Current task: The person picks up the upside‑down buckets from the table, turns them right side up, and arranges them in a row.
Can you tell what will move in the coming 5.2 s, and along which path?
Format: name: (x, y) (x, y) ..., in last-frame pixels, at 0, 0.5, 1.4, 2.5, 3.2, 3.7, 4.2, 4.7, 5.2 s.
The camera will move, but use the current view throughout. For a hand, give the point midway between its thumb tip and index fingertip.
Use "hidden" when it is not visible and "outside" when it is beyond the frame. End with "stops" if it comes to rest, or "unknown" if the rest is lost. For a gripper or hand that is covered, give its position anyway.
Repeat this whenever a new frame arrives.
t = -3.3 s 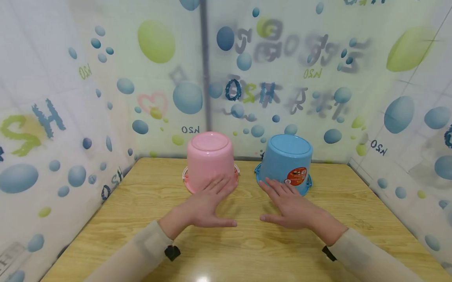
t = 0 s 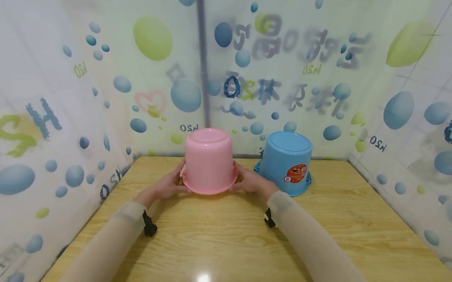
pink plastic bucket: (209, 161) (208, 159) (204, 154) (205, 138) (207, 135) (205, 143) (204, 155) stops
left hand: (185, 172) (182, 171) (177, 169) (176, 160) (176, 158) (174, 156) (174, 161) (174, 161) (173, 158)
right hand: (226, 173) (225, 172) (223, 167) (226, 157) (226, 154) stops

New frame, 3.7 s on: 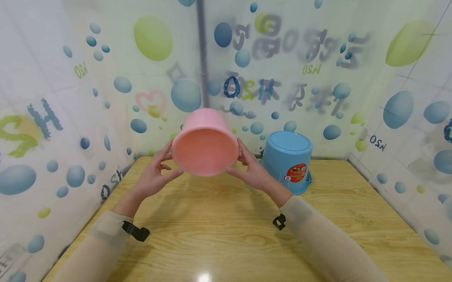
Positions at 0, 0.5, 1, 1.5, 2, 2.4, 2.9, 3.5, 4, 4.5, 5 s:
pink plastic bucket: (206, 143) (204, 155) (205, 156) (204, 156) (204, 157) (205, 159) (205, 161) (207, 160) (207, 157) stops
left hand: (174, 156) (175, 161) (174, 161) (173, 158) (173, 156) (173, 153) (174, 150) (179, 148) (179, 145) (180, 143) (173, 145)
right hand: (229, 152) (228, 157) (228, 157) (229, 154) (229, 151) (231, 146) (230, 144) (231, 142) (231, 140) (231, 137) (234, 137)

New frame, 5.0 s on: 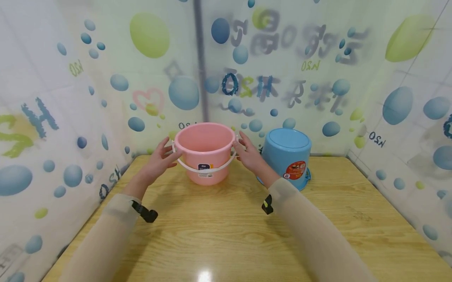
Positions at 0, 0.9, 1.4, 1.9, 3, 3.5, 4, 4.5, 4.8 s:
blue plastic bucket: (286, 159) (286, 159) (286, 159) (286, 159) (284, 159) (286, 160) (286, 157) (286, 152) (284, 147)
left hand: (171, 143) (187, 167) (233, 189) (253, 183) (258, 171) (260, 171) (260, 168) (259, 163) (256, 159)
right hand: (233, 135) (247, 169) (276, 184) (305, 177) (301, 178) unknown

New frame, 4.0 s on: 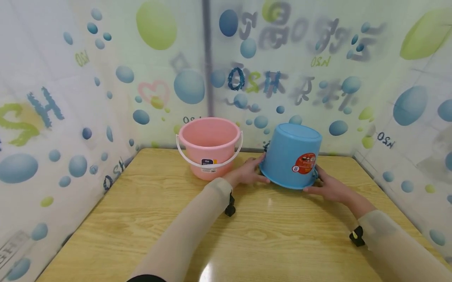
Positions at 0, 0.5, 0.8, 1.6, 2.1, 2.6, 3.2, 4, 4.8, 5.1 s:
blue plastic bucket: (292, 156) (292, 151) (290, 145) (292, 140) (296, 149) (298, 149) (298, 150) (298, 159) (295, 164) (294, 166)
left hand: (264, 165) (263, 161) (261, 156) (263, 154) (264, 148) (262, 150) (263, 149) stops
right hand: (305, 174) (308, 170) (308, 165) (314, 156) (321, 150) (323, 154) (324, 156) (328, 154) (324, 154) (322, 155)

